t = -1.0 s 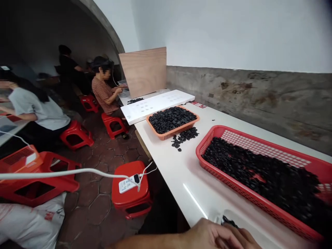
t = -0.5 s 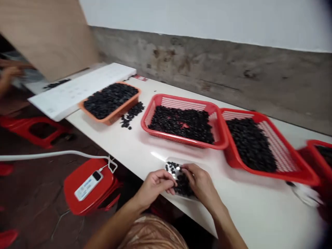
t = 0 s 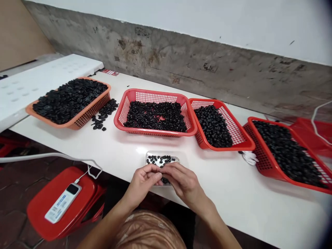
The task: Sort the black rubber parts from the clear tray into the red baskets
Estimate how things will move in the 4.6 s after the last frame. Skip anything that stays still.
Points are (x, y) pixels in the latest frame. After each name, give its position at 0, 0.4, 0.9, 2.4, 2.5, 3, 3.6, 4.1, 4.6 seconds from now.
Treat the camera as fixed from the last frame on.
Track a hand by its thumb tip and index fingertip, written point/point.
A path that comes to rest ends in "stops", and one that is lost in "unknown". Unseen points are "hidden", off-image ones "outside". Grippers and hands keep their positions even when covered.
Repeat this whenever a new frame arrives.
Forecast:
round black rubber part: (161, 172) (164, 173) (163, 175) (168, 181) (167, 180) (175, 182) (173, 187) (173, 183) (173, 188)
left hand: (162, 173)/(163, 172) (164, 177)/(164, 172) (163, 175)/(161, 163) (170, 181)/(174, 183) (170, 181)/(174, 184) (170, 177)/(175, 182) (172, 182)/(176, 189) (174, 185)/(174, 186) (175, 187)/(175, 184)
right hand: (167, 174)/(158, 170) (171, 173)/(165, 171) (170, 175)/(163, 173) (166, 184)/(164, 171) (166, 185)/(163, 173) (170, 184)/(169, 174) (167, 190)/(167, 178) (171, 193)/(167, 175) (176, 183)/(168, 184)

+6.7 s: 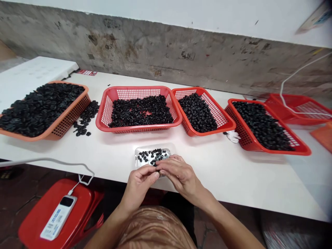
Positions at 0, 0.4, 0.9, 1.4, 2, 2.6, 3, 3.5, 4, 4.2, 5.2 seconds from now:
round black rubber part: (158, 171) (158, 173) (157, 177) (163, 175) (163, 179) hidden hidden hidden hidden hidden hidden
round black rubber part: hidden hidden hidden hidden hidden hidden hidden (145, 162) (133, 162) (134, 165) (144, 177)
left hand: (159, 173)/(162, 172) (158, 172)/(160, 177) (160, 175)/(164, 179) (161, 171)/(168, 176) (166, 179)/(169, 182) (141, 163)/(143, 161) (139, 163)/(141, 160) (144, 166)/(148, 159) (133, 164)/(133, 158) (134, 166)/(136, 159) (137, 180)/(147, 173)
right hand: (163, 171)/(155, 169) (157, 177)/(154, 166) (158, 180)/(154, 172) (161, 180)/(158, 167) (164, 183)/(159, 170) (198, 118)/(202, 106) (147, 170)/(147, 170) (144, 163)/(148, 168) (147, 161)/(147, 164) (147, 161)/(146, 163) (152, 180)/(148, 180)

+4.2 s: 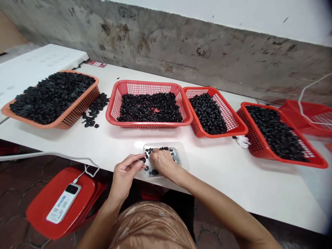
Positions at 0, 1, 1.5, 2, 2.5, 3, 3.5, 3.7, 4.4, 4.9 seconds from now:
round black rubber part: (143, 160) (153, 174) hidden hidden hidden (148, 171) (149, 170) (150, 170) (152, 145) (184, 118)
clear plastic tray: (164, 160) (164, 160) (164, 160) (164, 160) (164, 160) (164, 160) (164, 160) (160, 158) (162, 154) (162, 154)
left hand: (143, 161)/(145, 155) (146, 176)/(156, 170) (154, 180)/(156, 175) unknown
right hand: (154, 157)/(152, 160) (160, 177)/(156, 177) unknown

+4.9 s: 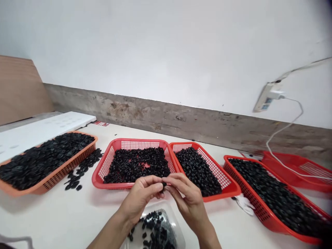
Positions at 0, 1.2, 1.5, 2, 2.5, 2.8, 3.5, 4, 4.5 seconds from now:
round black rubber part: (164, 184) (180, 176) (180, 176) (181, 176) (180, 176) (180, 176) (181, 180) (179, 176) (181, 177)
left hand: (165, 185)/(166, 185) (182, 175)/(183, 174) (182, 174)/(182, 172) (183, 174)/(181, 170) (181, 172)/(179, 167) (181, 172)/(185, 177) (183, 176)/(183, 182) (180, 172)/(179, 180) (182, 174)/(185, 181)
right hand: (169, 186)/(162, 178) (185, 175)/(178, 171) (189, 173)/(183, 170) (186, 174)/(179, 171) (181, 179)/(177, 167) (178, 179)/(177, 166) (185, 177)/(178, 174) (177, 179)/(177, 166) (180, 176)/(178, 169)

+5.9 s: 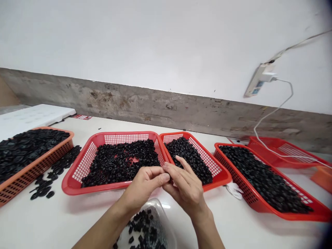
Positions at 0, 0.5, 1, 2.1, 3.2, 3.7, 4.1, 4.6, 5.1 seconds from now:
left hand: (172, 173)/(180, 179) (171, 171)/(177, 178) (169, 170)/(172, 183) (168, 172)/(171, 179) (125, 145)/(127, 141) (121, 159)/(128, 154) (121, 231)/(129, 225) outside outside
right hand: (163, 179)/(163, 167) (164, 177)/(163, 164) (168, 175)/(164, 165) (160, 175)/(161, 162) (154, 196)/(152, 203) outside unknown

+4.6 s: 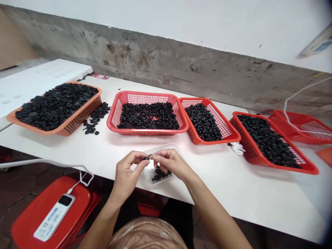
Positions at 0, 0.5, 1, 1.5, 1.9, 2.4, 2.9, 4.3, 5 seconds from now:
round black rubber part: (147, 159) (142, 167) (143, 167) (148, 168) (150, 174) (147, 170) (151, 169) (153, 171) hidden
left hand: (148, 160)/(146, 158) (143, 167)/(145, 164) (143, 167)/(146, 163) (147, 171)/(149, 159) (150, 175)/(152, 164) (146, 168)/(146, 166) (151, 169)/(151, 166) (153, 170)/(150, 163) (156, 179)/(158, 171)
right hand: (151, 157)/(150, 164) (155, 159)/(151, 161) (157, 160)/(154, 161) (153, 169)/(153, 172) (150, 176)/(148, 167) (160, 164)/(159, 166) (155, 167)/(153, 169) (155, 173)/(151, 166) unknown

